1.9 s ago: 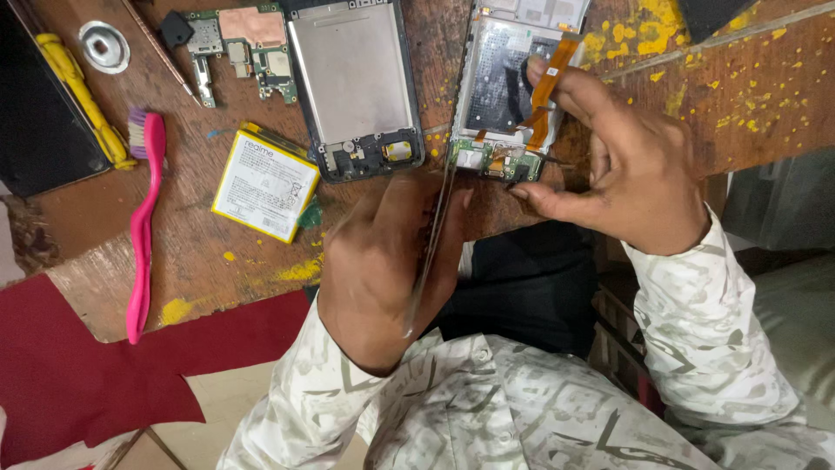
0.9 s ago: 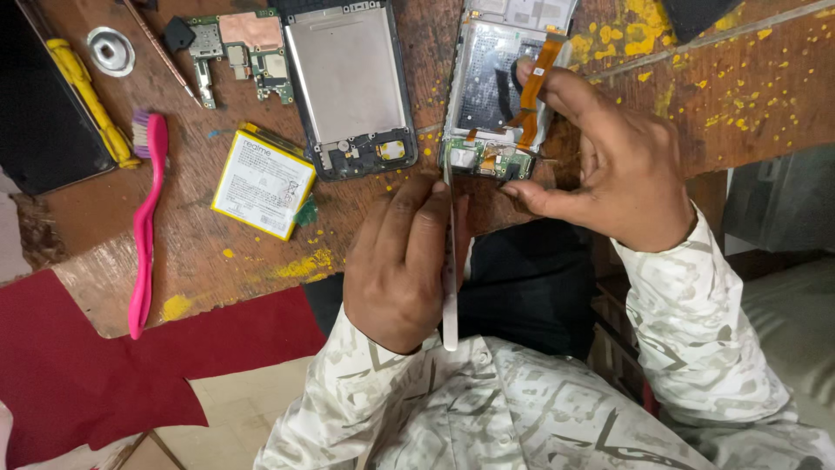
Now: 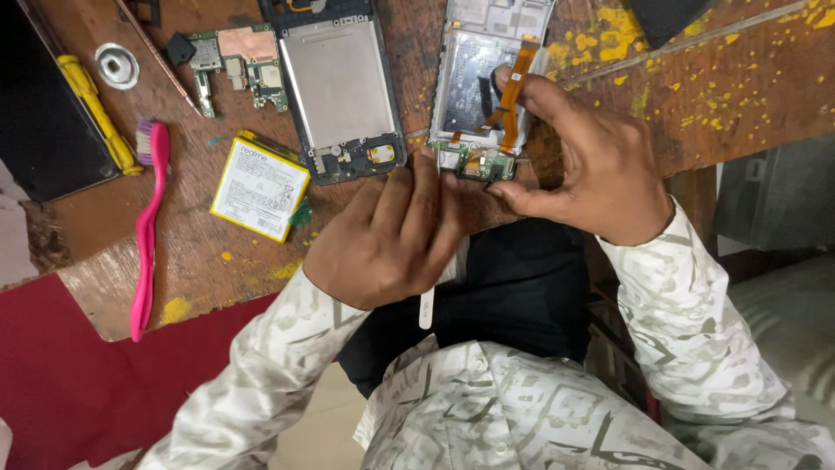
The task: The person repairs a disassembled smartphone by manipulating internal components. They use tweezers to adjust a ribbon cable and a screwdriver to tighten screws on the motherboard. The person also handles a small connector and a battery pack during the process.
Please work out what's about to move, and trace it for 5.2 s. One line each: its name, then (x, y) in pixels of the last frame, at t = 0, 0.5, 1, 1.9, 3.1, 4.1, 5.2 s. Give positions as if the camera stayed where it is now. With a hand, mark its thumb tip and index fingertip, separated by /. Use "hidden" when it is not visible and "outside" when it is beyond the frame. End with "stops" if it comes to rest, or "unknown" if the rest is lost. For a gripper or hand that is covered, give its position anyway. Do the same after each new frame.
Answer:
metal tweezers: (429, 248) (437, 242) (437, 246) (428, 250) (432, 242) (432, 236) (444, 166)
orange and black ribbon cable with connector: (514, 89) (507, 90) (515, 108) (507, 143) (514, 129) (510, 114) (523, 144)
left hand: (435, 210)/(438, 173) (433, 200)/(444, 154) (433, 207)/(451, 161) (430, 208)/(451, 171) (435, 202)/(451, 165) (437, 196)/(449, 163) (464, 179)/(475, 115)
right hand: (501, 189)/(531, 76) (491, 189)/(521, 75) (498, 196)/(526, 89) (508, 154)/(512, 140) (517, 136)/(522, 125) (518, 115)/(527, 109) (511, 141)/(517, 129)

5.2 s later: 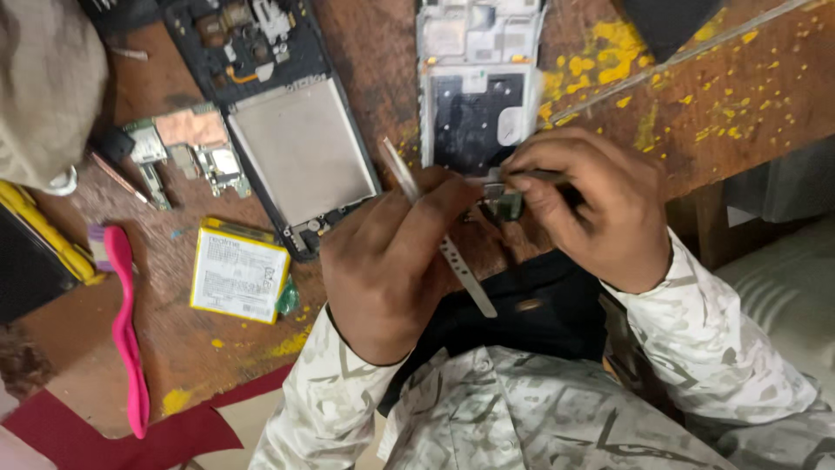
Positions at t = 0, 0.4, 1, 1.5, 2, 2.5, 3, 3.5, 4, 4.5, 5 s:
metal tweezers: (440, 232) (431, 224) (428, 238) (413, 238) (406, 228) (415, 228) (369, 312) (415, 275) (427, 281) (422, 268) (431, 244)
silver phone chassis with green board: (479, 98) (483, 90) (480, 86) (476, 84) (473, 84) (478, 79) (479, 71) (469, 77) (467, 80) (486, 84) (490, 94)
orange and black ribbon cable with connector: (528, 176) (519, 171) (535, 167) (507, 191) (516, 189) (522, 184) (526, 144) (536, 138) (515, 146) (523, 159) (515, 164)
left hand: (465, 236)/(469, 177) (453, 209)/(457, 171) (451, 219)/(457, 180) (454, 204)/(454, 174) (458, 187)/(451, 167) (458, 192)/(454, 166) (448, 261)/(430, 263) (464, 220)/(446, 233) (470, 230)/(454, 240) (451, 219)/(435, 226) (455, 201)/(436, 215)
right hand: (514, 174)/(520, 159) (507, 163)/(520, 147) (506, 168)/(516, 151) (508, 202)/(516, 174) (509, 181)/(516, 163) (510, 171)/(517, 154) (512, 167)/(520, 135) (506, 161)/(521, 112) (501, 169)/(513, 147) (513, 164)/(524, 155) (512, 159)/(524, 150)

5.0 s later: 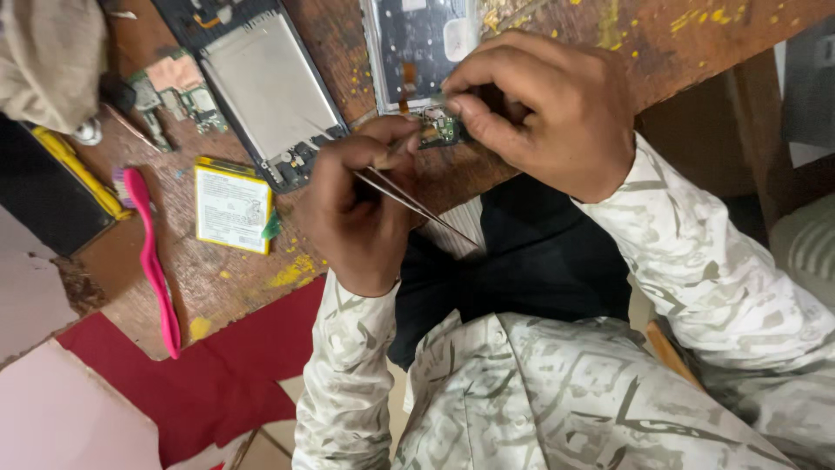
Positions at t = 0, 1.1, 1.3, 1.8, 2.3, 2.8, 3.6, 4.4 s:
metal tweezers: (398, 193) (360, 225) (333, 348) (194, 256) (184, 247) (173, 237) stops
copper-colored screwdriver: (128, 124) (128, 124) (128, 124) (128, 124) hidden hidden (350, 173) (357, 171)
silver phone chassis with green board: (420, 37) (409, 46) (404, 28) (381, 10) (403, 23) (409, 30) (405, 34) (402, 39)
orange and black ribbon cable with connector: (446, 99) (437, 72) (431, 45) stops
left hand: (408, 147)/(386, 160) (363, 180)/(340, 177) (324, 289)/(290, 264) (151, 248)/(122, 214) (121, 91)/(97, 98) (42, 87)/(33, 85) (373, 183)/(275, 165) (378, 181)/(309, 171)
right hand: (458, 100)/(464, 88) (457, 90)/(457, 56) (465, 83)/(483, 30) (433, 150)/(409, 119) (432, 158)/(421, 110) (432, 165)/(424, 127) stops

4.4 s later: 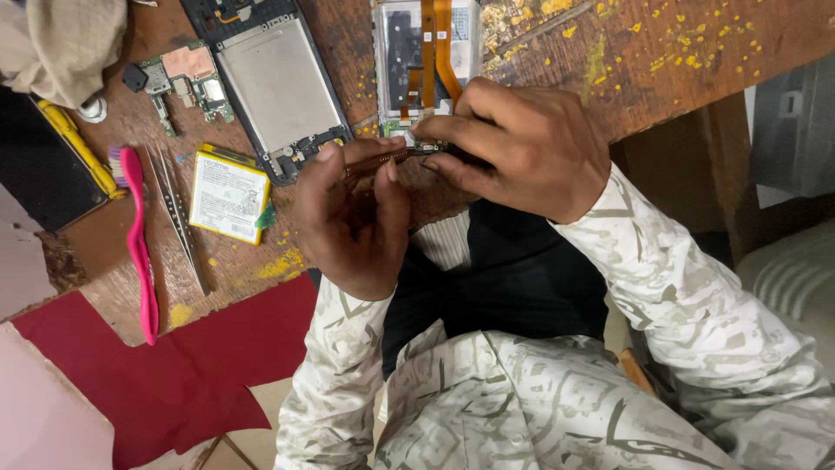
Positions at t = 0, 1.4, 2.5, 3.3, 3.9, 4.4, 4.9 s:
copper-colored screwdriver: (372, 161) hidden hidden (371, 186) (366, 181) (373, 188) (347, 196)
silver phone chassis with green board: (427, 52) (468, 53) (447, 63) (400, 100) (397, 86) (405, 169) (405, 169)
orange and black ribbon cable with connector: (444, 59) (444, 59) (444, 59) (444, 59) (447, 76) (487, 238) (499, 338)
left hand: (389, 174)/(332, 146) (356, 166)/(349, 165) (390, 168)/(350, 179) (380, 185)/(356, 182) (375, 184)/(349, 181) (377, 189)/(357, 182) (350, 200)/(333, 188)
right hand: (439, 163)/(431, 130) (448, 170)/(445, 125) (433, 164)/(430, 126) (432, 158)/(444, 147) (457, 131)/(464, 119) (590, 238)/(569, 255) (596, 314)/(569, 332)

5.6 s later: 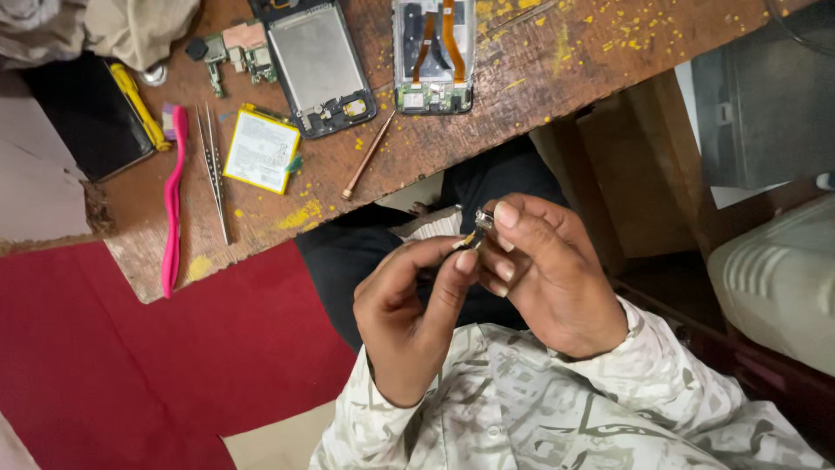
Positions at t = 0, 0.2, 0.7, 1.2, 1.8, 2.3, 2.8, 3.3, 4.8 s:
orange and black ribbon cable with connector: (465, 242) (464, 242) (464, 226) (468, 243) (468, 243) (475, 255) (466, 257) (440, 268) (417, 249)
left hand: (468, 260)/(463, 242) (462, 263)/(463, 257) (459, 243)/(465, 236) (464, 261)/(468, 253) (463, 262)/(471, 250) (476, 268)/(478, 254) (461, 267)/(455, 243) (471, 265)/(449, 242) (432, 259)/(458, 264)
right hand: (511, 212)/(502, 236) (514, 233)/(502, 251) (497, 210)/(490, 224) (500, 230)/(486, 238) (495, 235)/(485, 230) (506, 245)/(498, 243) (514, 231)/(496, 239) (511, 245)/(488, 246) (504, 250)/(489, 251)

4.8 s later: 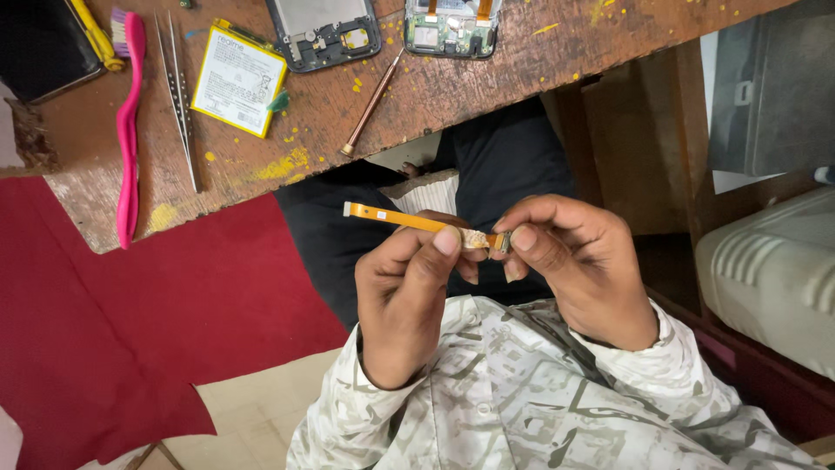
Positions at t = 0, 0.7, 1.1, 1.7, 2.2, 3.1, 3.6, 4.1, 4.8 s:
orange and black ribbon cable with connector: (428, 226) (485, 258) (433, 248) (439, 242) (444, 238) (430, 285) (429, 265) (432, 244) (644, 12)
left hand: (443, 238)/(472, 246) (474, 259)/(480, 250) (468, 274)/(488, 265) (470, 262)/(475, 261) (467, 260)/(478, 263) (495, 280)/(486, 277) (481, 292)/(493, 260) (474, 266)/(490, 259) (401, 243)/(407, 240)
right hand: (523, 234)/(504, 232) (495, 268)/(514, 242) (508, 267)/(521, 265) (506, 260)/(527, 236) (516, 263)/(521, 224) (509, 302)/(557, 263) (510, 264)/(571, 279) (523, 281)/(647, 230) (641, 79)/(649, 78)

